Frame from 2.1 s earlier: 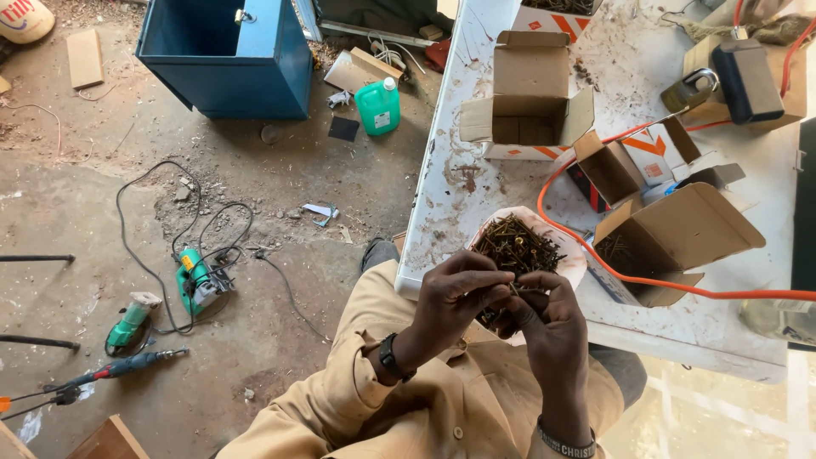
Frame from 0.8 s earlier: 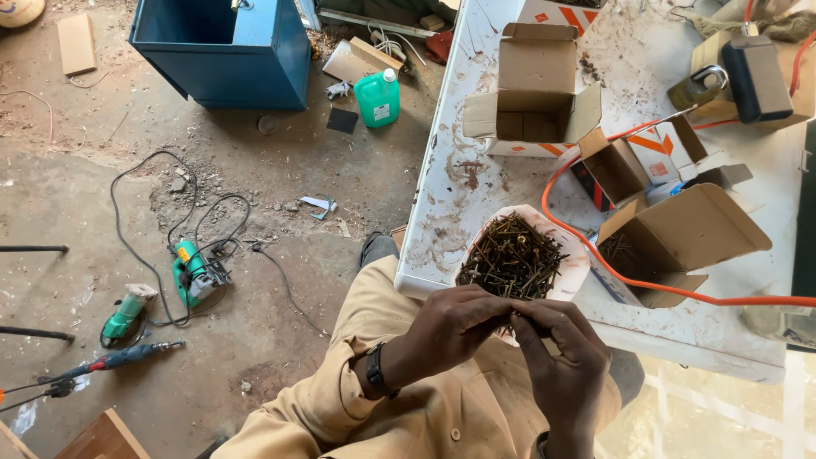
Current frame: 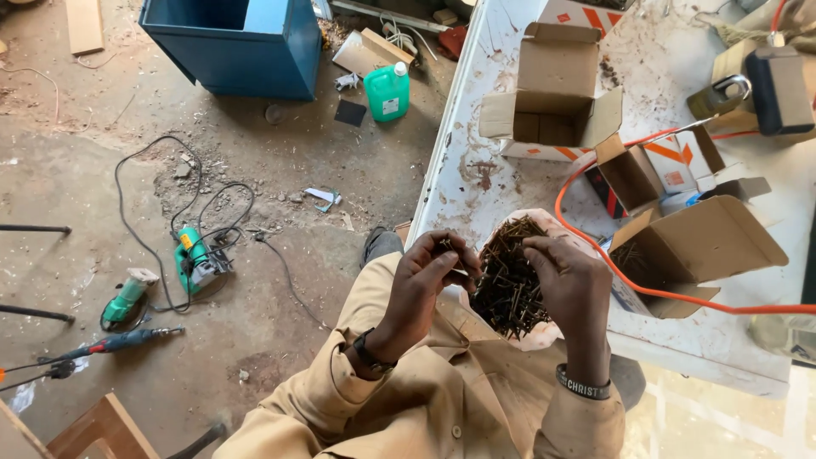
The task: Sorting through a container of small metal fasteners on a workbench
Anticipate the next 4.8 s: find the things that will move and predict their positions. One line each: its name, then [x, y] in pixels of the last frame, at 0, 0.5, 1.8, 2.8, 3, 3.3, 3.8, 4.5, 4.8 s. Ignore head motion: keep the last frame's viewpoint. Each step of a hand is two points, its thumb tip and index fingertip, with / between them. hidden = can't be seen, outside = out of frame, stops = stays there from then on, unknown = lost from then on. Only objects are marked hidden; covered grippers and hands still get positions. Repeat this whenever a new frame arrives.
bunch of brass screws: [450, 255] [444, 254] [524, 264] [530, 269] [529, 270] [528, 265] [493, 256] [508, 278] [513, 279]
left hand: [455, 253]/[462, 245] [451, 254]/[460, 244] [534, 274]/[543, 261] [534, 269]/[548, 259] [532, 266]/[547, 253] [532, 266]/[546, 251] [497, 258]/[510, 231] [497, 257]/[518, 253] [513, 273]/[526, 262]
right hand: [525, 250]/[524, 243] [492, 263]/[496, 252] [541, 283]/[542, 276] [539, 272]/[553, 267] [554, 269]/[548, 254] [544, 267]/[543, 253] [553, 297]/[535, 278] [533, 292]/[541, 285] [526, 298]/[529, 293]

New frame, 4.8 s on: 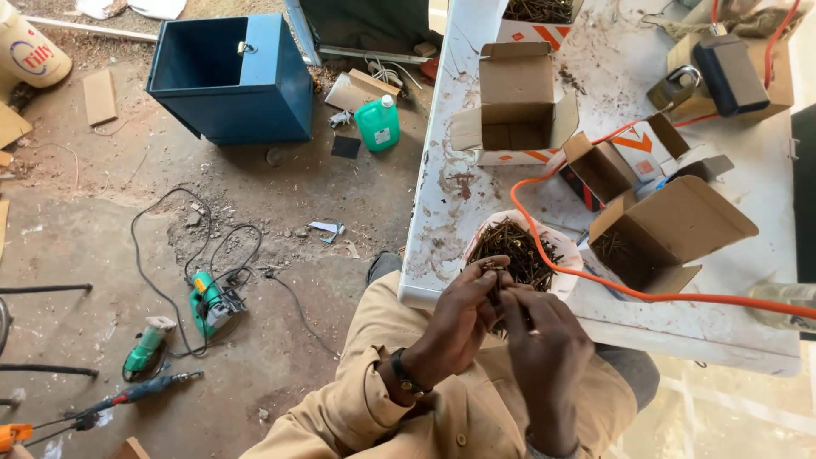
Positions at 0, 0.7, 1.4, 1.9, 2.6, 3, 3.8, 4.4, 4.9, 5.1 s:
bunch of brass screws: [493, 278] [462, 260] [462, 259] [461, 260] [461, 259] [463, 259] [490, 276] [457, 267] stops
left hand: [494, 272]/[506, 261] [472, 265]/[476, 250] [471, 264]/[477, 251] [470, 265]/[475, 251] [471, 265]/[476, 251] [472, 267]/[476, 252] [471, 259]/[502, 260] [459, 257]/[456, 253] [462, 264]/[463, 248] [462, 265]/[462, 249]
right hand: [506, 293]/[509, 288] [513, 308]/[522, 300] [520, 279]/[520, 267] [496, 295]/[504, 295] [494, 311]/[500, 301] [496, 298]/[501, 301] [507, 282]/[516, 268] [490, 289]/[504, 295] [489, 296]/[501, 293] [492, 290]/[504, 298]

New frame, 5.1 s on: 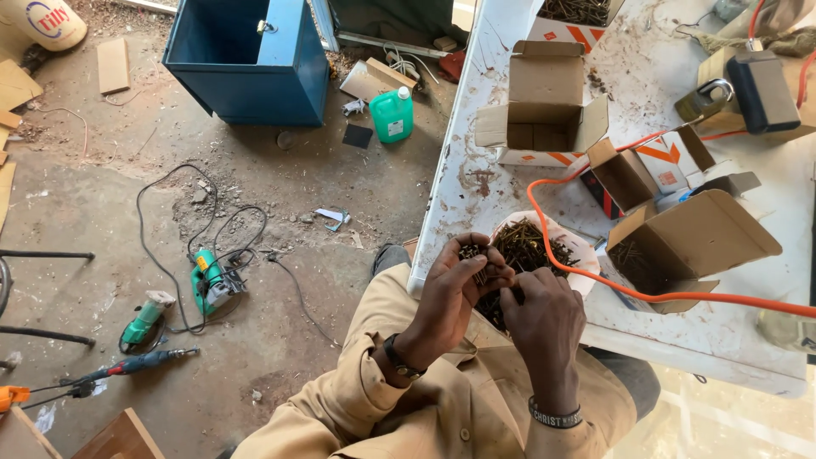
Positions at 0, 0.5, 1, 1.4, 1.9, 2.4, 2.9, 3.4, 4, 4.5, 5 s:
bunch of brass screws: [474, 261] [484, 272] [477, 265] [472, 266] [468, 266] [471, 269] [480, 268] [507, 285] [497, 284] [499, 285] [466, 268]
left hand: [485, 260]/[485, 245] [485, 253]/[500, 249] [463, 241]/[485, 240] [459, 242]/[479, 240] [455, 244]/[474, 242] [460, 246]/[477, 243] [474, 252]/[489, 243] [504, 260]/[528, 261] [486, 246]/[519, 261] [496, 249]/[525, 245] [464, 242]/[473, 228]
right hand: [509, 288]/[520, 297] [532, 285]/[531, 283] [517, 284]/[517, 270] [509, 286]/[509, 277] [512, 288]/[513, 281] [511, 288]/[520, 289] [537, 264]/[529, 266] [528, 305]/[525, 307] [510, 320]/[505, 259] [505, 307]/[500, 252] [515, 284]/[516, 247]

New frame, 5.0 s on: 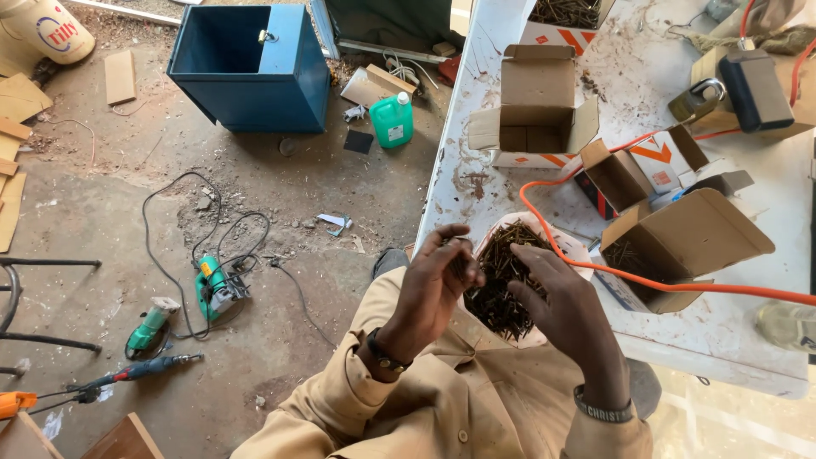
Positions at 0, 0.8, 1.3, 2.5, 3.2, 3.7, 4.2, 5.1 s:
right hand: [509, 283]/[509, 246] [513, 243]/[513, 239] [495, 242]/[505, 231] [475, 254]/[499, 235] [477, 252]/[498, 241] [479, 253]/[503, 241] [480, 261]/[496, 240] [477, 261]/[486, 248]

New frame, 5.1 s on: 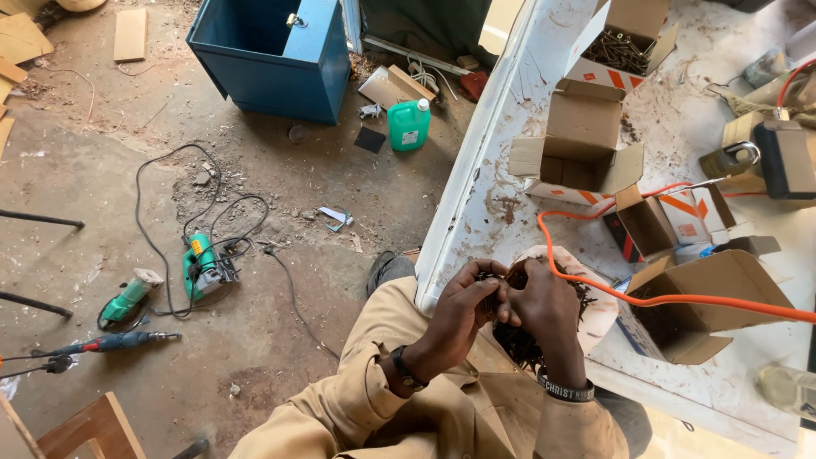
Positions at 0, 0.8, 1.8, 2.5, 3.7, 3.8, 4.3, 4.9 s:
bunch of brass screws: [487, 291] [489, 292] [488, 292] [519, 303] [555, 316] [557, 318] [578, 323] [582, 322]
left hand: [495, 281]/[506, 271] [496, 282]/[506, 273] [496, 286]/[502, 276] [529, 286]/[528, 299] [556, 319]/[540, 312] [553, 310]/[540, 311] [579, 397]/[579, 394] [615, 433]/[609, 425]
right hand: [506, 288]/[514, 276] [507, 285]/[513, 276] [539, 289]/[541, 280] [574, 314]/[566, 305] [573, 319]/[567, 301] [582, 317]/[575, 302] [599, 320]/[591, 305] [600, 322]/[595, 307]

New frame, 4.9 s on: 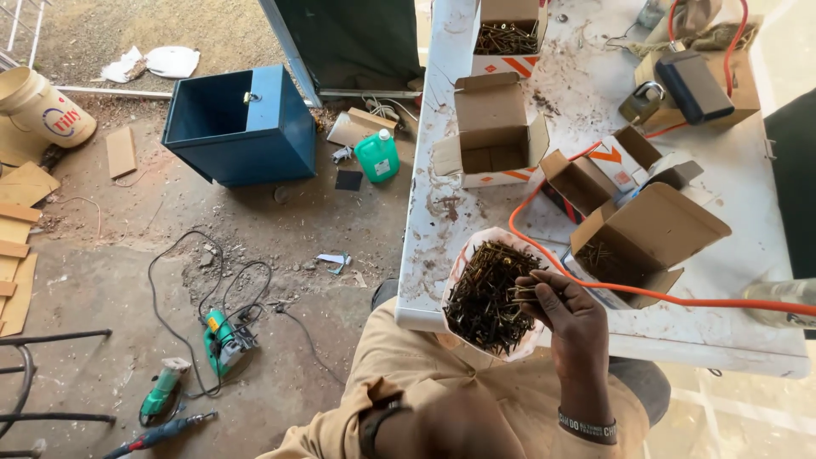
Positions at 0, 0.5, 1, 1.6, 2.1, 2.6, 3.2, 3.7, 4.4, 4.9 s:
bunch of brass screws: [525, 293] [500, 304] [486, 302] [467, 294] [483, 308] [494, 317] [481, 315] [489, 319] [481, 313] [482, 323]
left hand: [519, 383]/[521, 378] [517, 307]/[521, 287] [510, 301]/[515, 294] [474, 263]/[481, 270] [511, 300]/[523, 286] [521, 337]/[536, 295] [514, 324]/[514, 316] [519, 320]/[514, 313] [510, 309]/[506, 309] [512, 316]/[508, 313]
right hand: [539, 289]/[534, 276] [540, 300]/[536, 286] [530, 308]/[524, 289] [525, 315]/[526, 294] [534, 311]/[529, 292] [534, 316]/[519, 304] [525, 327]/[512, 312] [528, 328]/[521, 319] [519, 329]/[524, 317] [536, 327]/[531, 310]

